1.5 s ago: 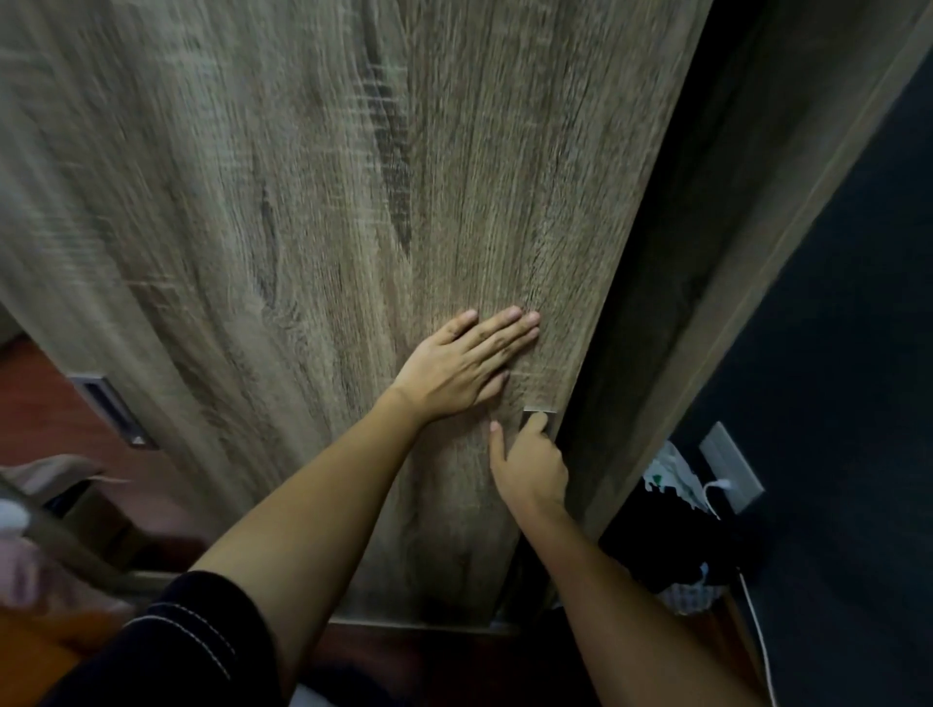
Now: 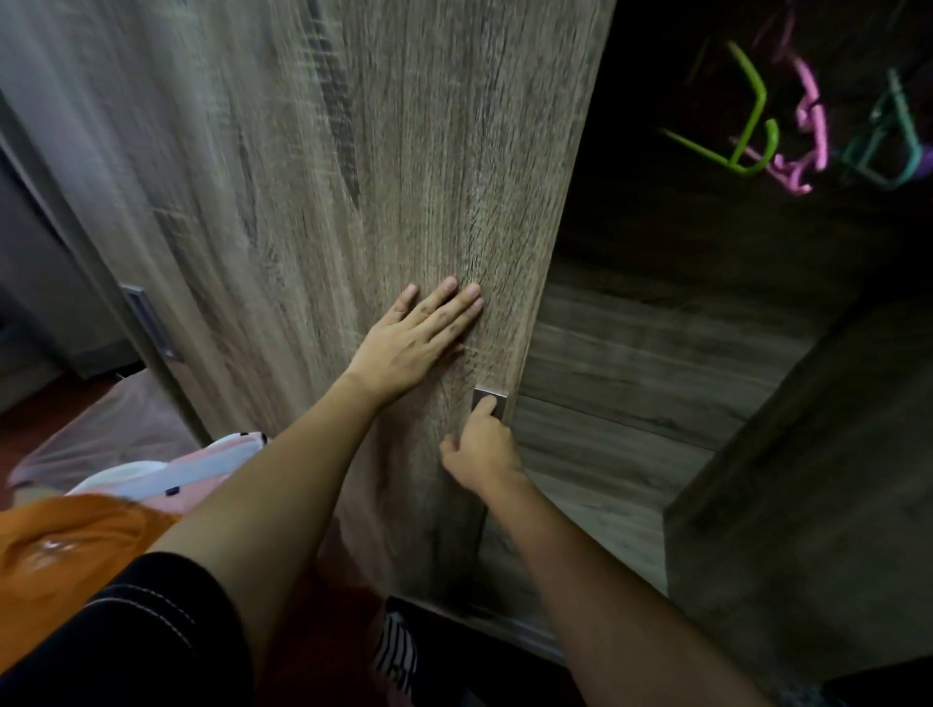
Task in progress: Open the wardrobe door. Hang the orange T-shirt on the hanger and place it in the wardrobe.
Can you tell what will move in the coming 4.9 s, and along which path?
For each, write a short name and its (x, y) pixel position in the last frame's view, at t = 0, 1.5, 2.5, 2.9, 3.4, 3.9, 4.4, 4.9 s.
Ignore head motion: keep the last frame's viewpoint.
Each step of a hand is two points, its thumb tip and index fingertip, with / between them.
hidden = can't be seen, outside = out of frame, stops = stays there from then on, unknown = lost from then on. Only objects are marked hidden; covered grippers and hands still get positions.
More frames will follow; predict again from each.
wooden sliding wardrobe door: (343, 262) (253, 36) stops
orange T-shirt: (66, 568) (119, 679) outside outside outside outside outside outside
lime green plastic hanger: (744, 124) (744, 124) (744, 124) (744, 124) (744, 124) (744, 124) (744, 124) (759, 39)
left hand: (459, 337)/(475, 296) (55, 571)/outside (157, 495)/(123, 501) (378, 442)/(408, 384) (507, 311)/(558, 292) (691, 212)/(680, 223) (858, 89)/(754, 94) (802, 29)/(717, 58)
right hand: (449, 433)/(489, 399) (133, 518)/(155, 491) (408, 366)/(404, 318) (907, 375)/(909, 437) outside outside outside outside

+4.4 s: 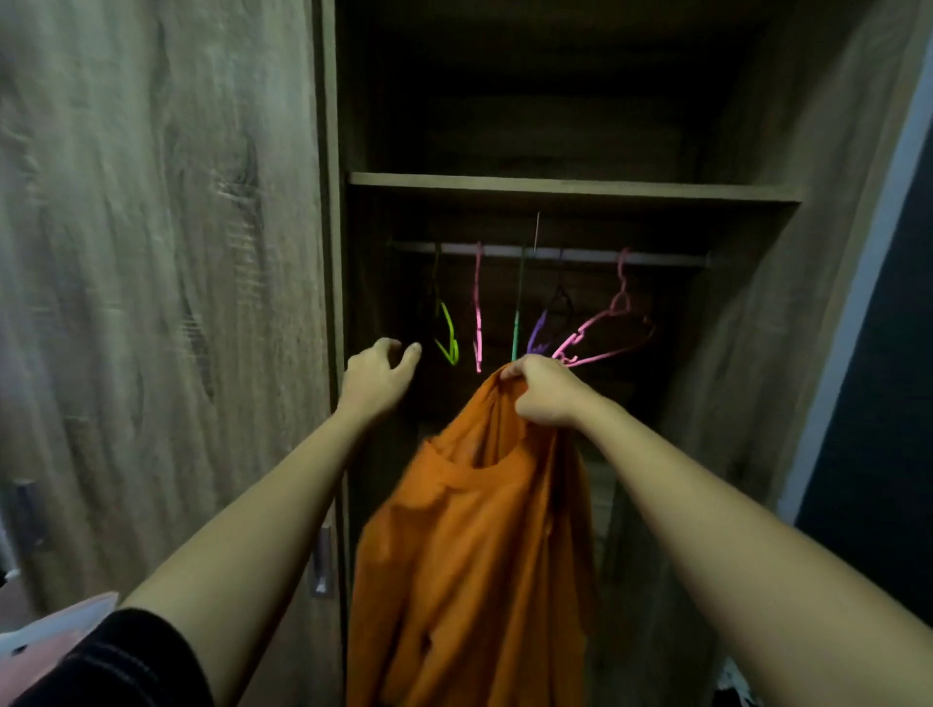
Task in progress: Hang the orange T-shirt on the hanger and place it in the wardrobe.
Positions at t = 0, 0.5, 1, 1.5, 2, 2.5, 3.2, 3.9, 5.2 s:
orange T-shirt: (474, 568) (517, 497) (526, 496) (502, 580) (480, 576) (495, 568) (515, 584) (533, 574) (446, 562)
lime green plastic hanger: (446, 332) (441, 307) (434, 284) (400, 398) (318, 436) (345, 426) (419, 405) (478, 365) (437, 347)
left hand: (417, 343)/(400, 341) (454, 304)/(432, 312) (441, 292)/(444, 299) (374, 404)/(359, 415) (216, 451)/(224, 464) (249, 441)/(259, 453) (347, 459)/(330, 416) (404, 541)/(392, 515) (311, 365)/(315, 386)
right hand: (527, 401)/(501, 374) (538, 387)/(509, 354) (559, 393)/(530, 354) (523, 450)/(503, 410) (502, 431)/(485, 391) (487, 415)/(456, 378) (434, 358)/(457, 359) (505, 326)/(525, 332) (610, 388)/(610, 403)

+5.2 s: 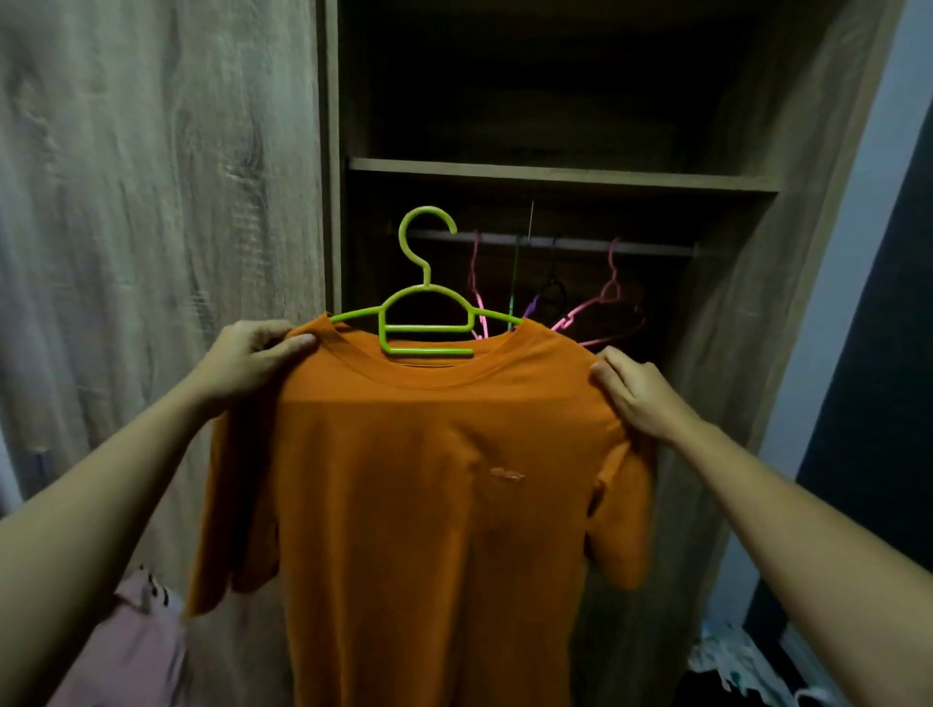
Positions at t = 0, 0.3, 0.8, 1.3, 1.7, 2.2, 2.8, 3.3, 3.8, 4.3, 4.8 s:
orange T-shirt: (430, 518) (423, 509) (442, 505) (401, 537) (354, 548) (321, 507) (431, 380) (417, 359) (338, 449) stops
lime green plastic hanger: (427, 321) (411, 310) (416, 315) (441, 341) (422, 353) (393, 314) (424, 264) (427, 256) (421, 265) stops
pink polo shirt: (131, 656) (131, 656) (131, 656) (131, 656) (131, 656) (131, 656) (131, 656) (131, 656) (131, 656) (131, 656) outside
left hand: (310, 335)/(313, 354) (297, 329)/(296, 349) (304, 339)/(306, 357) (319, 370)/(301, 397) (308, 388)/(303, 414) (355, 391)/(362, 399) (446, 345)/(431, 300) (445, 325)/(437, 293) (402, 343)/(384, 314) (117, 583)/(111, 553) outside
right hand: (588, 363)/(589, 378) (587, 407)/(586, 405) (594, 334)/(589, 330) (541, 353)/(538, 354) (363, 366)/(390, 339) (373, 338)/(405, 319) (425, 281)/(419, 286) (423, 277)/(423, 278) (408, 280)/(402, 272) (198, 525)/(202, 523) (91, 580)/(105, 561)

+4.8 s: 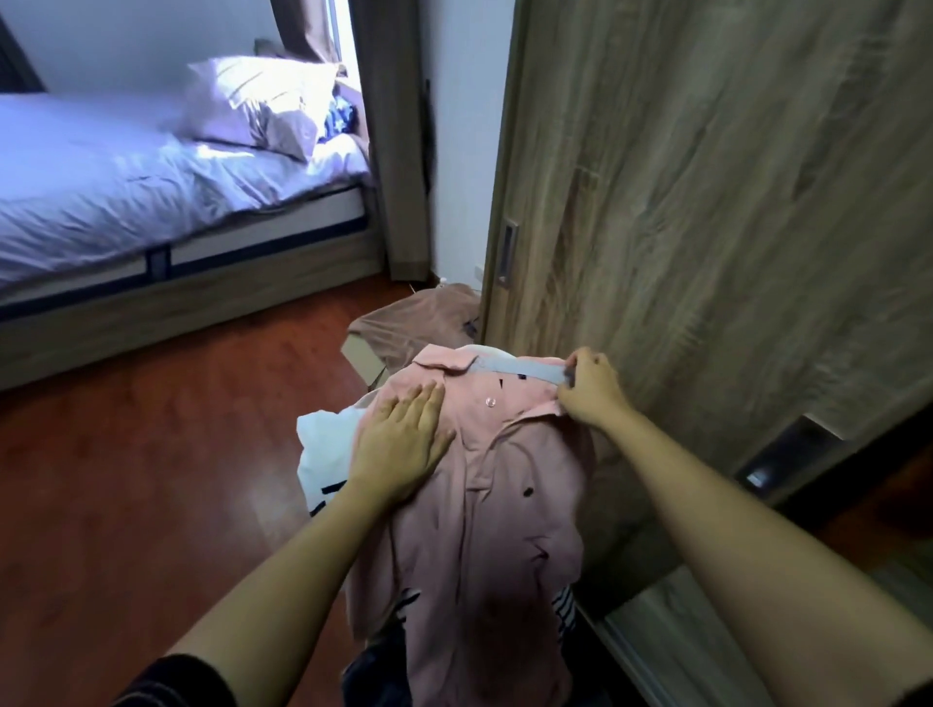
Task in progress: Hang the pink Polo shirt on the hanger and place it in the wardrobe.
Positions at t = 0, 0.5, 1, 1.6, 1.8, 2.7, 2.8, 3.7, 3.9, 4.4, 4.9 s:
pink polo shirt: (474, 525) (476, 509) (504, 619) hidden hidden hidden hidden hidden hidden hidden hidden
left hand: (447, 430)/(427, 411) (448, 423)/(430, 399) (502, 366)/(517, 325) (569, 278)/(540, 245) (502, 336)/(492, 290) (820, 205)/(843, 186) (879, 273)/(898, 234) outside outside outside outside
right hand: (561, 387)/(569, 371) (571, 388)/(558, 377) (585, 380)/(550, 359) (613, 305)/(570, 274) (676, 276)/(626, 249) outside outside unknown

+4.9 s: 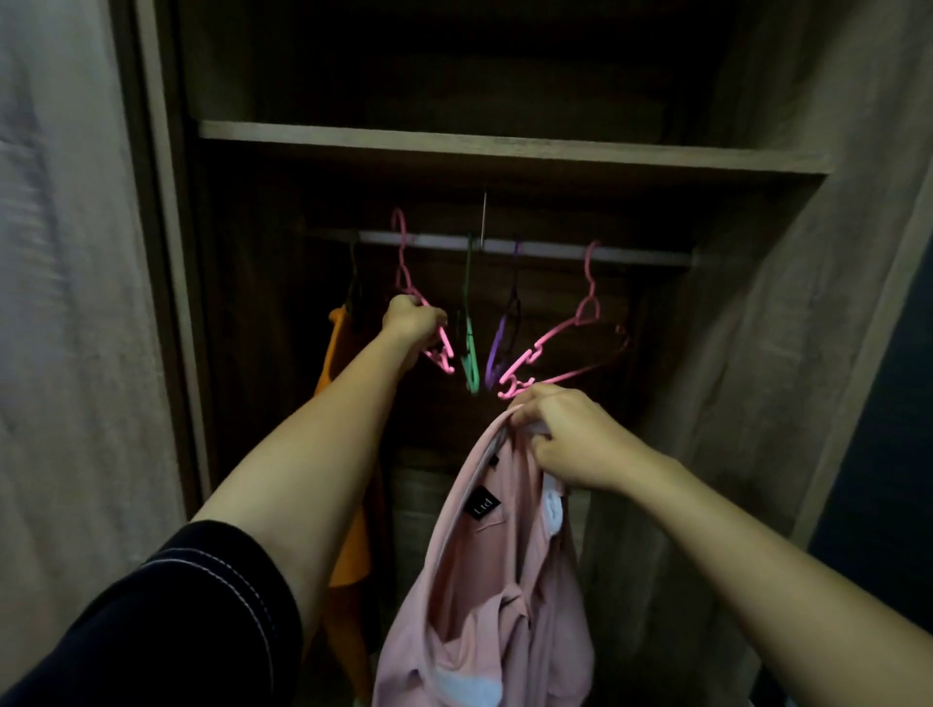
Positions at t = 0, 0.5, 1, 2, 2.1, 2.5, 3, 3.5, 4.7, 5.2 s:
pink polo shirt: (488, 598) (439, 657) (404, 693) outside outside outside outside outside outside outside
pink plastic hanger: (418, 303) (331, 393) (27, 511) (42, 560) (52, 539) (178, 519) (357, 528) (295, 475) (89, 431) (112, 482)
left hand: (439, 321)/(438, 317) (317, 455)/(336, 430) outside outside outside/(33, 699) (128, 688)/(139, 678) (44, 560)/(75, 542) outside/(23, 410) outside outside
right hand: (536, 437)/(508, 429) (484, 463)/(476, 452) (424, 490)/(429, 459) (75, 498)/(223, 454) (60, 486)/(206, 453) (209, 478)/(299, 458) (385, 546)/(414, 488) (337, 461)/(377, 470) (572, 475)/(565, 435) (333, 514)/(334, 505)

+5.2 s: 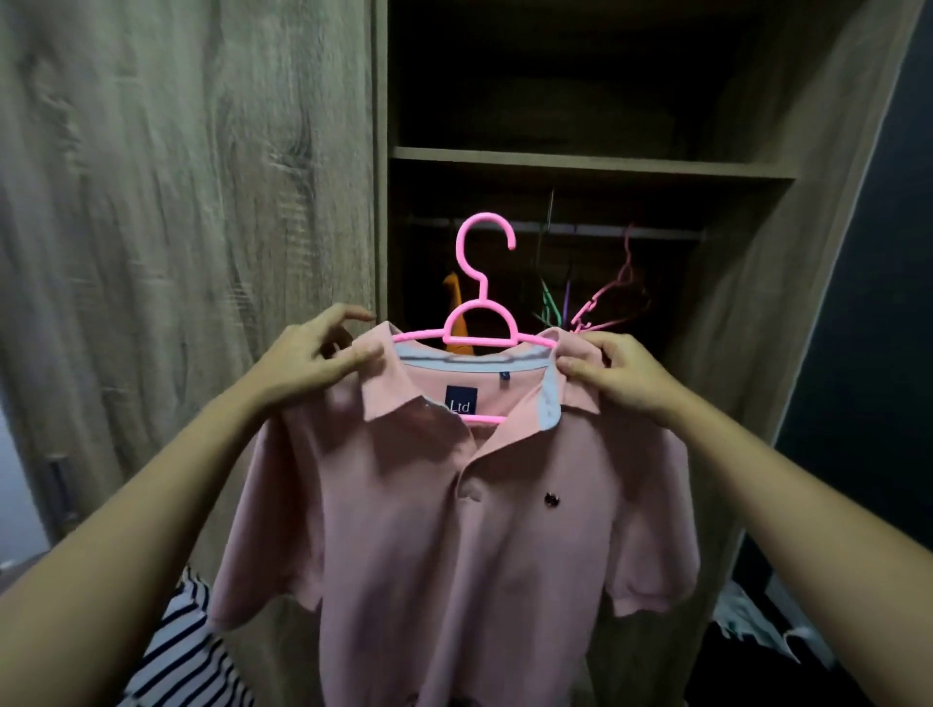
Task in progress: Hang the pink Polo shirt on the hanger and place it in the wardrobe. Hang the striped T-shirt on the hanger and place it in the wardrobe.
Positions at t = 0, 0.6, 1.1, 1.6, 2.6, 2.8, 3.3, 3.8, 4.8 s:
orange T-shirt: (456, 321) (456, 321) (456, 321) (456, 321) (473, 360) (465, 361) (452, 396) (452, 396) hidden
pink polo shirt: (466, 532) (472, 554) (450, 554) (517, 472) (485, 398) (481, 404) (496, 416) (496, 416) hidden
pink plastic hanger: (480, 338) (485, 351) (502, 346) (533, 294) (495, 247) (495, 257) (497, 245) hidden hidden
black and white striped T-shirt: (182, 656) (182, 656) (182, 656) (182, 656) (182, 656) (182, 656) (182, 656) (182, 656) outside
left hand: (382, 356)/(381, 331) (405, 389)/(409, 382) (464, 398)/(436, 402) (474, 314)/(468, 312) (462, 314)/(457, 298) (460, 314)/(455, 297) (433, 318)/(421, 292) (181, 534)/(157, 516) outside
right hand: (558, 362)/(553, 361) (558, 367)/(557, 349) (480, 351)/(474, 374) (507, 321)/(507, 316) (479, 277)/(473, 273) (474, 285)/(468, 284) (459, 273)/(458, 250) (248, 480)/(249, 464) (68, 598)/(50, 615)

